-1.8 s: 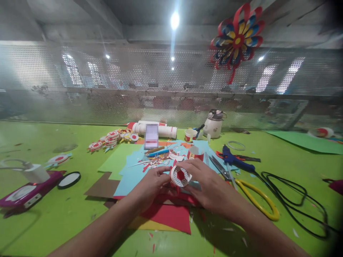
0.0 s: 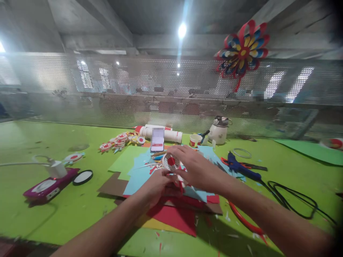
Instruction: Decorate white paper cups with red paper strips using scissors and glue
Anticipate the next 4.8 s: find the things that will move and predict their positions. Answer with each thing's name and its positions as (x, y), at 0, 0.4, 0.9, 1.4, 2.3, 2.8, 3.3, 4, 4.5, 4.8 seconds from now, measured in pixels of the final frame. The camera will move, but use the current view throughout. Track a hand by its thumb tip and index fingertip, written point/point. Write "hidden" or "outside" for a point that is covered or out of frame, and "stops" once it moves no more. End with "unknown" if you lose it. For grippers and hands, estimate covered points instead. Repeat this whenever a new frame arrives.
round white paper cup piece with red hexagon: (171, 162) (195, 179) (198, 182) (194, 181) (192, 174) (193, 178) (191, 180) (190, 183) (186, 179) (168, 148)
right hand: (175, 170)/(166, 159) (196, 192)/(190, 170) (204, 198)/(192, 173) (196, 193)/(188, 171) (193, 188)/(188, 163) (197, 193)/(189, 167) (196, 197)/(186, 170) (195, 199)/(185, 170) (187, 192)/(178, 167) (167, 156)/(163, 139)

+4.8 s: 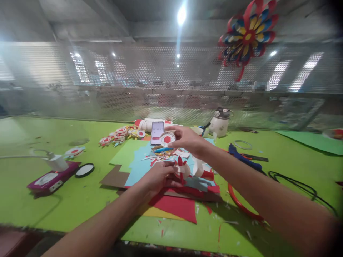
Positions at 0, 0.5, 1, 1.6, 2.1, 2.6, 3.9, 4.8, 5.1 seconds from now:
round white paper cup piece with red hexagon: (167, 139) (186, 181) (196, 165) (195, 162) (188, 168) (187, 168) (191, 168) stops
left hand: (181, 169)/(183, 168) (181, 170)/(180, 170) (183, 168)/(181, 166) (183, 169)/(183, 163) (185, 171)/(187, 163) (184, 172)/(186, 163) (182, 164)/(192, 164) (182, 165)/(192, 161) (182, 165)/(191, 160)
right hand: (167, 147)/(162, 131) (191, 196)/(179, 168) (200, 173)/(194, 155) (200, 162)/(197, 154) (194, 166)/(188, 160) (191, 165)/(191, 164) (194, 177)/(191, 154) (189, 180)/(189, 157) (188, 182)/(189, 158)

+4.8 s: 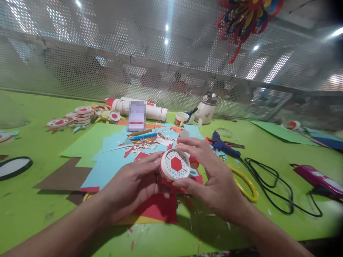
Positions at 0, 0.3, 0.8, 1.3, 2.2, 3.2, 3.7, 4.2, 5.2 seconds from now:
round white paper cup piece with red hexagon: (176, 165) (174, 165) (173, 165) (173, 167) (172, 174) (174, 172) (176, 168) (175, 167) (177, 169)
white paper cup base with red paper fins: (167, 173) (165, 169) (165, 166) (165, 162) (167, 163) (168, 163) (169, 165) stops
left hand: (165, 160)/(178, 154) (164, 160)/(176, 152) (164, 159)/(174, 150) (161, 162)/(169, 144) (162, 164)/(174, 148) (167, 165)/(174, 145) (164, 163)/(174, 149) stops
right hand: (173, 182)/(175, 149) (171, 183)/(173, 150) (173, 181)/(174, 152) (178, 183)/(175, 152) (185, 181)/(175, 161) (184, 178)/(175, 156) (181, 183)/(176, 152) (178, 182)/(173, 153) (180, 182)/(177, 153)

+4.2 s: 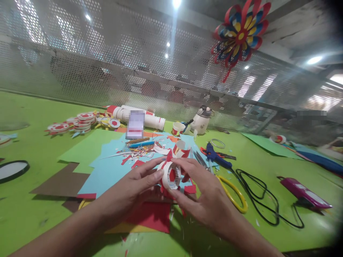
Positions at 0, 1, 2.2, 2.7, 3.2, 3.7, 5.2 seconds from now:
white paper cup base with red paper fins: (165, 172) (166, 174) (167, 176) (164, 173) (163, 171) hidden (176, 186)
left hand: (163, 172)/(170, 158) (165, 172)/(172, 159) (170, 180)/(178, 161) (173, 185)/(180, 161) (171, 179)/(177, 160) (168, 177)/(176, 167) (174, 184)/(171, 161)
right hand: (173, 190)/(170, 163) (175, 190)/(173, 162) (179, 189)/(174, 164) (176, 190)/(172, 165) (173, 188)/(172, 165) (176, 180)/(175, 175) (183, 168)/(179, 176)

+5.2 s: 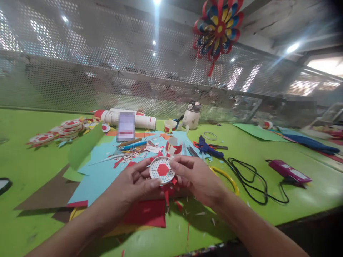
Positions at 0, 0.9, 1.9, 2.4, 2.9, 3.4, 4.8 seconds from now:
white paper cup base with red paper fins: (166, 181) (157, 178) (155, 164) (158, 169) (160, 172) (158, 175) (157, 173)
left hand: (163, 180)/(161, 158) (156, 169)/(165, 171) (159, 173)/(158, 158) (163, 178)/(164, 164) (159, 177)/(161, 161) (156, 177)/(160, 165) (162, 177)/(160, 165)
right hand: (170, 163)/(169, 171) (164, 164)/(162, 158) (161, 169)/(160, 155) (159, 172)/(161, 157) (162, 172)/(163, 154) (161, 175)/(162, 156) (157, 169)/(159, 160)

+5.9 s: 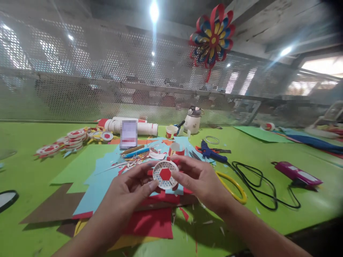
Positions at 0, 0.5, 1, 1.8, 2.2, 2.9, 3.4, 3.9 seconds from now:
round white paper cup piece with red hexagon: (166, 174) (166, 174) (163, 171) (164, 175) (168, 179) (172, 187) (168, 180) (164, 174)
white paper cup base with red paper fins: (165, 178) (166, 179) (163, 175) hidden hidden (169, 188) (167, 185) (163, 185)
left hand: (161, 179)/(159, 165) (165, 181)/(158, 166) (166, 180)/(156, 165) (166, 180)/(163, 174) (169, 184)/(167, 175) (175, 195)/(175, 180) (169, 183)/(169, 172) (160, 173)/(165, 170)
right hand: (171, 174)/(166, 162) (170, 170)/(166, 163) (175, 159)/(174, 167) (174, 163)/(177, 171) (173, 167)/(171, 162) (173, 169)/(177, 175) (176, 160)/(172, 165) (168, 170)/(168, 160)

